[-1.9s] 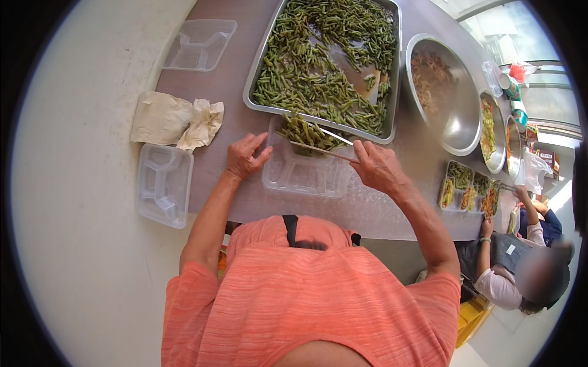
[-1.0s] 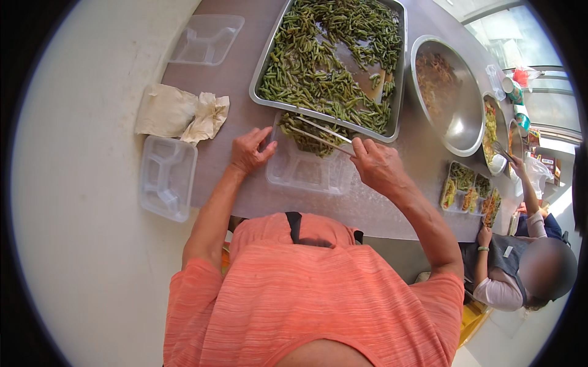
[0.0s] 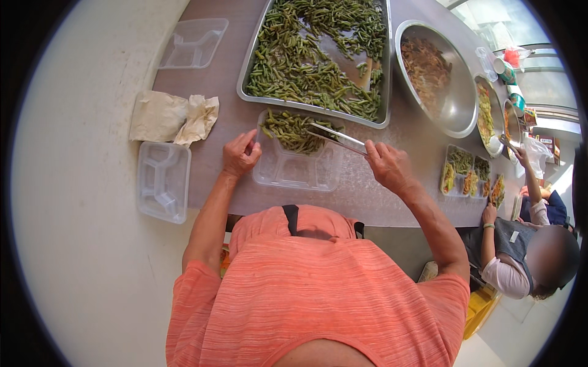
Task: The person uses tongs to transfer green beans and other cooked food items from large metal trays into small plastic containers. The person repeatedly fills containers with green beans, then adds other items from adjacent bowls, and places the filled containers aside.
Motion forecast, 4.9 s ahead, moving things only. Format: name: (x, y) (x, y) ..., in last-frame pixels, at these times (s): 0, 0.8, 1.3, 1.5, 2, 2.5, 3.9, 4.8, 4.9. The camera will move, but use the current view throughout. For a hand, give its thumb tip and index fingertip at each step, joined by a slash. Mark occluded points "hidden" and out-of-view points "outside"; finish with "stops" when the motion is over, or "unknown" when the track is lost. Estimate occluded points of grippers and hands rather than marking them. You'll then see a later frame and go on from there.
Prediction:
metal tongs: (340, 139) (327, 142) (330, 145) (337, 140) (354, 134) (321, 128) (354, 105) (356, 135) (357, 131)
left hand: (257, 144)/(256, 132) (267, 113)/(264, 110) (264, 134)/(263, 127) (267, 123)/(264, 118) (264, 121)/(261, 117) (262, 135)/(261, 125) (248, 131)/(245, 119) stops
right hand: (368, 158)/(370, 145) (354, 164)/(358, 149) (356, 168)/(359, 153) (362, 164)/(367, 152) (373, 164)/(379, 151) (344, 154)/(351, 145) (365, 137)/(376, 125) (380, 157)/(383, 144) (381, 157)/(386, 144)

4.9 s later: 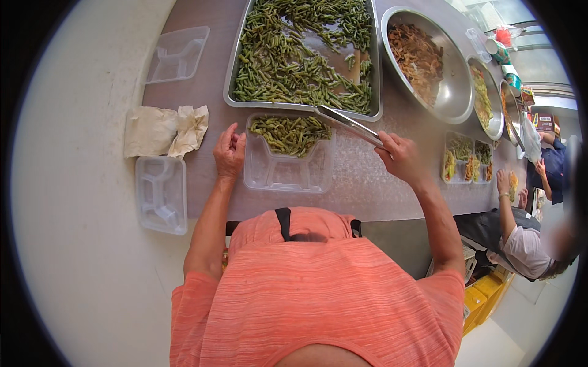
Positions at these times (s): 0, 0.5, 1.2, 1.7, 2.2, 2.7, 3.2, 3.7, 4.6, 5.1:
metal tongs: (350, 127) (332, 137) (323, 140) (322, 144) outside outside (339, 41) outside outside (300, 21)
left hand: (243, 135)/(236, 124) (245, 137)/(238, 125) (248, 138)/(243, 130) (232, 132)/(232, 128) (222, 133)/(222, 129) (222, 135)/(222, 131) (220, 132)/(221, 128) (219, 137)/(220, 131) (223, 138)/(222, 134) (223, 134)/(223, 129)
right hand: (377, 150)/(380, 137) (359, 158)/(362, 147) (346, 164)/(352, 156) (346, 168)/(351, 149) (357, 2)/(358, 3) outside/(332, 2) (372, 43)/(372, 37) (352, 6)/(353, 7) outside (331, 30)/(331, 27)

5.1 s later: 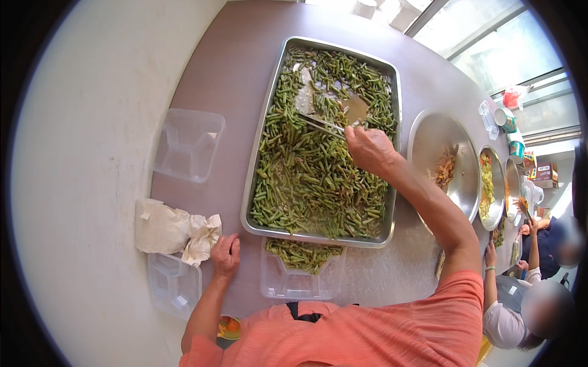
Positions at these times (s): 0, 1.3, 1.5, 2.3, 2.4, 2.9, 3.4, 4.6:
metal tongs: (324, 126) (318, 57) (329, 57) (352, 217) (345, 241) (326, 261) (345, 201) (352, 266)
right hand: (356, 143)/(356, 138) (339, 70)/(338, 71) (346, 73)/(347, 71) (373, 250)/(374, 240) (365, 271)/(366, 263) (343, 282)/(347, 278) (364, 228)/(372, 221) (371, 288)/(378, 284)

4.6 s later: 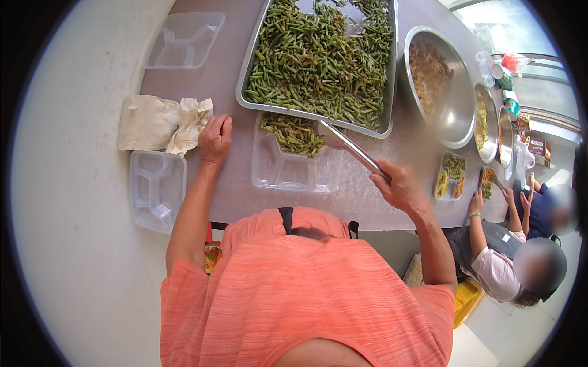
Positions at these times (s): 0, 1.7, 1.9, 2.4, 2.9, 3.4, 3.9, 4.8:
metal tongs: (354, 150) (442, 116) (426, 91) (416, 74) (433, 106) (446, 119) (445, 145) (420, 153)
clear plastic compartment container: (296, 153) (367, 165) (374, 166) (368, 167) (372, 164) (375, 156) (380, 158) (382, 163)
portion of brown stir-fry: hidden hidden hidden (405, 66) (422, 92) (436, 107) (437, 140) (412, 155)
left hand: (228, 119)/(228, 116) (327, 158)/(321, 146) (333, 161)/(328, 149) (334, 165)/(326, 153) (337, 167)/(333, 151) (356, 184)/(331, 172) (359, 181)/(333, 168) (328, 176)/(312, 163)
right hand: (376, 175)/(382, 171) (446, 143)/(454, 139) (439, 108)/(442, 104) (432, 90)/(430, 88) (440, 125)/(436, 123) (451, 139)/(447, 136) (451, 171)/(450, 165) (431, 174)/(437, 169)

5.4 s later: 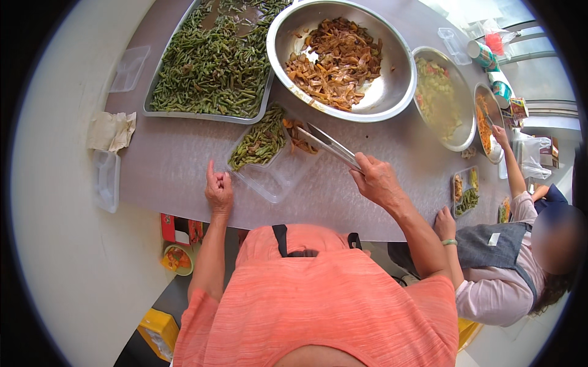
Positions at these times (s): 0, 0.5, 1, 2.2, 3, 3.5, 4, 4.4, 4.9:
metal tongs: (331, 147) (316, 75) (336, 79) (320, 141) (354, 165) (360, 174) (363, 176) (355, 174) (351, 181)
clear plastic compartment container: (273, 154) (273, 154) (273, 154) (273, 154) (273, 154) (276, 161) (277, 162) (276, 164) (288, 162)
portion of brown stir-fry: (300, 137) (300, 137) (300, 137) (299, 142) (318, 153) stops
left hand: (226, 174)/(210, 160) (227, 176)/(212, 163) (227, 174)/(213, 162) (228, 170)/(212, 158) (241, 181)/(225, 163) (296, 176)/(290, 167) (318, 190)/(316, 175) (247, 186)/(220, 167) (263, 181)/(231, 155)
right hand: (353, 171)/(360, 161) (336, 94)/(343, 92) (355, 101)/(356, 97) (347, 163)/(354, 156) (365, 195)/(372, 190) (368, 207)/(377, 200) (370, 208)/(379, 203) (364, 205)/(372, 197) (357, 211)/(363, 203)

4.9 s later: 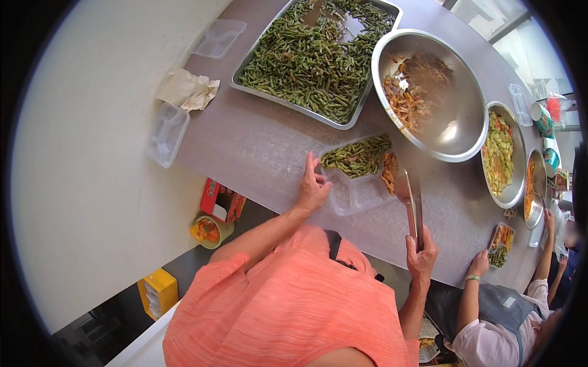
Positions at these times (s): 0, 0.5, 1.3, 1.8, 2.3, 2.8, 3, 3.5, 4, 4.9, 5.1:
metal tongs: (413, 207) (384, 180) (340, 140) (330, 152) (326, 97) (332, 72) (336, 76) (321, 94) (294, 119) (299, 66) (304, 66)
clear plastic compartment container: (361, 173) (406, 178) stops
clear plastic compartment container: (219, 39) (219, 39) (219, 39) (213, 32) (224, 134) (243, 144) (253, 140) (267, 134) stops
portion of green beans: hidden hidden hidden hidden hidden (324, 65) (327, 71) (309, 88) (284, 121) stops
left hand: (329, 183)/(307, 151) (304, 145)/(293, 120) (218, 79)/(215, 67) (221, 50)/(228, 36) (244, 172)/(257, 153) (218, 138)/(217, 129) (229, 125)/(229, 120) (244, 110)/(244, 108) (243, 113)/(243, 112) stops
right hand: (410, 236)/(416, 230) (379, 213)/(389, 200) (331, 173)/(345, 160) (318, 184)/(328, 182) (332, 128)/(347, 112) (339, 95)/(350, 92) (338, 95)/(346, 99) (327, 113)/(331, 127) (325, 129)/(324, 115) (313, 87)/(322, 73) (314, 84)/(324, 79)

